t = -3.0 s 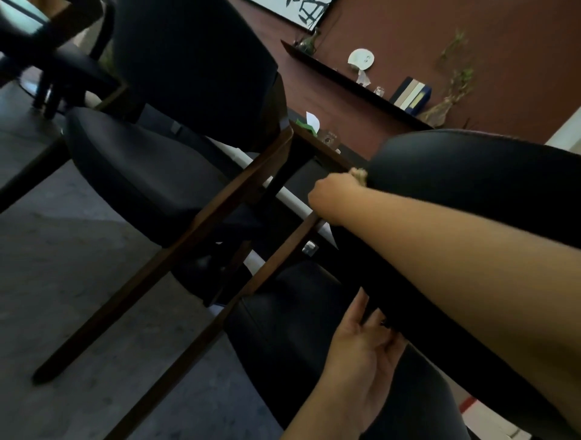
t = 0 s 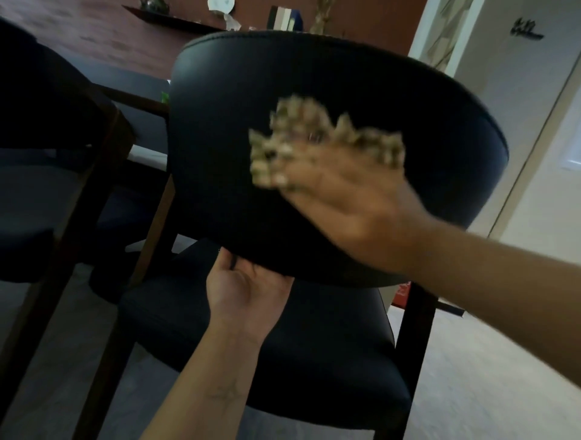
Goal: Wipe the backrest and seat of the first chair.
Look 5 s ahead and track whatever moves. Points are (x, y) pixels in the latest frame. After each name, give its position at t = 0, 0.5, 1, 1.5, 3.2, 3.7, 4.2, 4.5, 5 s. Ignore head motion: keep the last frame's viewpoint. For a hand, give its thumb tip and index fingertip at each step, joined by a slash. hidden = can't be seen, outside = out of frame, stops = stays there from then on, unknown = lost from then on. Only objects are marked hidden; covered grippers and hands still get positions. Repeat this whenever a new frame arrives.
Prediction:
green checkered cloth: (318, 138) (304, 108) (290, 75) (320, 78) (177, 284) (209, 303) (253, 326) (326, 348) (402, 376)

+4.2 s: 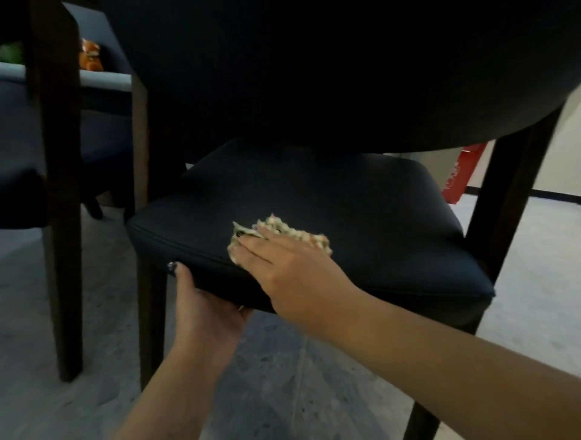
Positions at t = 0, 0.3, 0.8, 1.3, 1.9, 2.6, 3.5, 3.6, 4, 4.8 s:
green checkered cloth: (281, 235) (380, 248) (484, 268) (392, 321) (199, 248) (150, 308) (250, 329) (260, 324) (258, 312) (230, 302)
left hand: (184, 258)/(232, 252) (189, 259)/(221, 247) (195, 263)/(227, 248) (201, 269)/(228, 256) (188, 288)/(192, 269) (168, 310)/(179, 291) (220, 314)/(218, 279) (250, 342)/(234, 283) (205, 308)/(191, 281) (195, 296)/(186, 284)
right hand: (268, 260)/(241, 240) (384, 277)/(348, 253) (499, 291)/(490, 253) (371, 347)/(359, 314) (161, 293)/(147, 273) (149, 305)/(144, 308) (263, 280)/(247, 261) (270, 271)/(267, 252) (272, 270)/(294, 240) (272, 290)/(250, 279)

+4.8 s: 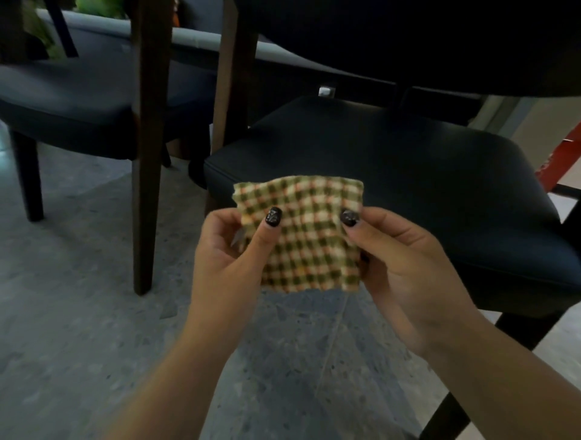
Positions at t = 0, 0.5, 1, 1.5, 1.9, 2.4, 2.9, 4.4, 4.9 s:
green checkered cloth: (304, 234) (327, 231) (343, 267) (332, 275) (360, 266) (299, 271) (301, 257) (305, 201) (256, 150)
left hand: (275, 222)/(260, 215) (295, 239)/(295, 241) (292, 238)/(324, 234) (294, 250)/(316, 246) (283, 234)/(346, 281) (281, 240)/(296, 229) (261, 258)/(282, 249) (214, 232)/(213, 212) (284, 247)/(271, 227)
right hand: (352, 226)/(327, 215) (358, 229)/(355, 191) (372, 215)/(373, 183) (369, 216)/(366, 218) (343, 254)/(343, 213) (380, 231)/(370, 271) (372, 254)/(346, 251) (310, 210)/(285, 206) (250, 163)/(222, 140)

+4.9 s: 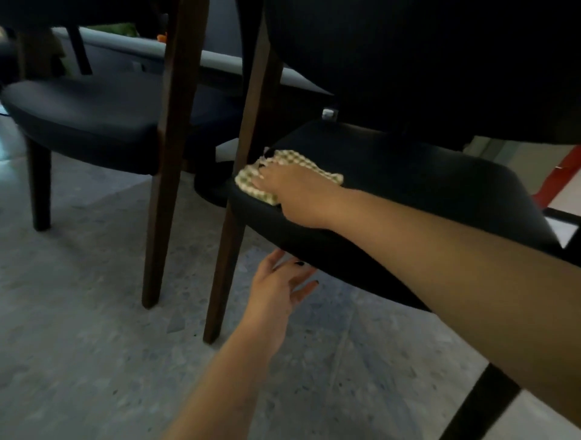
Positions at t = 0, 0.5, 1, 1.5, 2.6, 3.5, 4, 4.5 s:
green checkered cloth: (281, 172) (499, 253) (397, 205) (272, 143) outside outside outside (346, 55)
left hand: (305, 264)/(290, 245) (377, 295)/(376, 272) (294, 253)/(261, 228) (196, 238)/(191, 203) outside outside outside outside
right hand: (276, 185)/(250, 162) (517, 294)/(466, 251) (391, 210)/(367, 177) (293, 85)/(290, 101) outside outside outside (348, 50)/(339, 65)

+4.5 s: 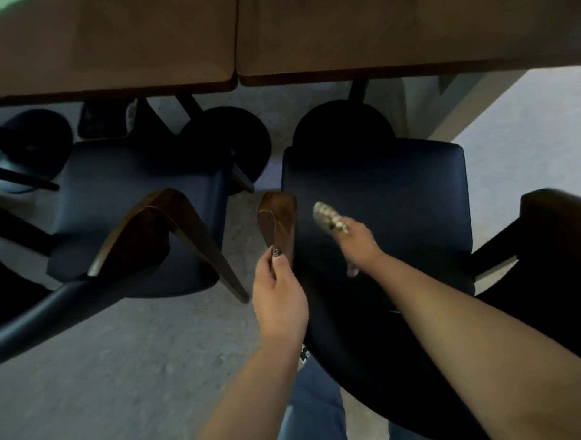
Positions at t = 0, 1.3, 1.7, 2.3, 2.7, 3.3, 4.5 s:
green checkered cloth: (330, 220) (341, 314) (350, 329) (340, 288) (367, 348) (480, 374) (547, 300)
left hand: (274, 253)/(280, 249) (266, 257)/(275, 262) (282, 284)/(276, 295) (279, 281)/(274, 290) (280, 282)/(270, 292) (282, 282)/(259, 291) (299, 304)/(281, 310)
right hand: (334, 229)/(327, 227) (348, 342)/(318, 307) (347, 368)/(326, 327) (350, 295)/(347, 302) (403, 370)/(354, 350) (497, 414)/(429, 361) (574, 303)/(529, 295)

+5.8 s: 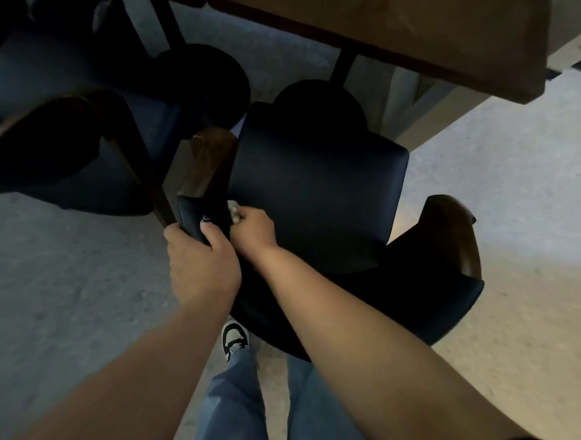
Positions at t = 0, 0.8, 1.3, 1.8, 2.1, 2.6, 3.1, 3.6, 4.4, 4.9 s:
green checkered cloth: (234, 211) (243, 217) (392, 254) (293, 265) (433, 191) (396, 246) (327, 249) (295, 105) (267, 123) (271, 128)
left hand: (201, 221)/(187, 229) (202, 220)/(191, 230) (201, 221)/(190, 231) (202, 222)/(190, 230) (204, 221)/(191, 230) (231, 224)/(188, 185) (234, 156)/(214, 112) (248, 147)/(234, 129) (253, 168)/(247, 134) (261, 132)/(257, 125)
right hand: (233, 226)/(228, 210) (246, 232)/(240, 225) (397, 251)/(399, 249) (311, 278)/(286, 263) (417, 217)/(420, 217) (399, 247)/(383, 232) (334, 235)/(322, 240) (297, 109)/(304, 91) (255, 143)/(247, 125) (287, 128)/(294, 122)

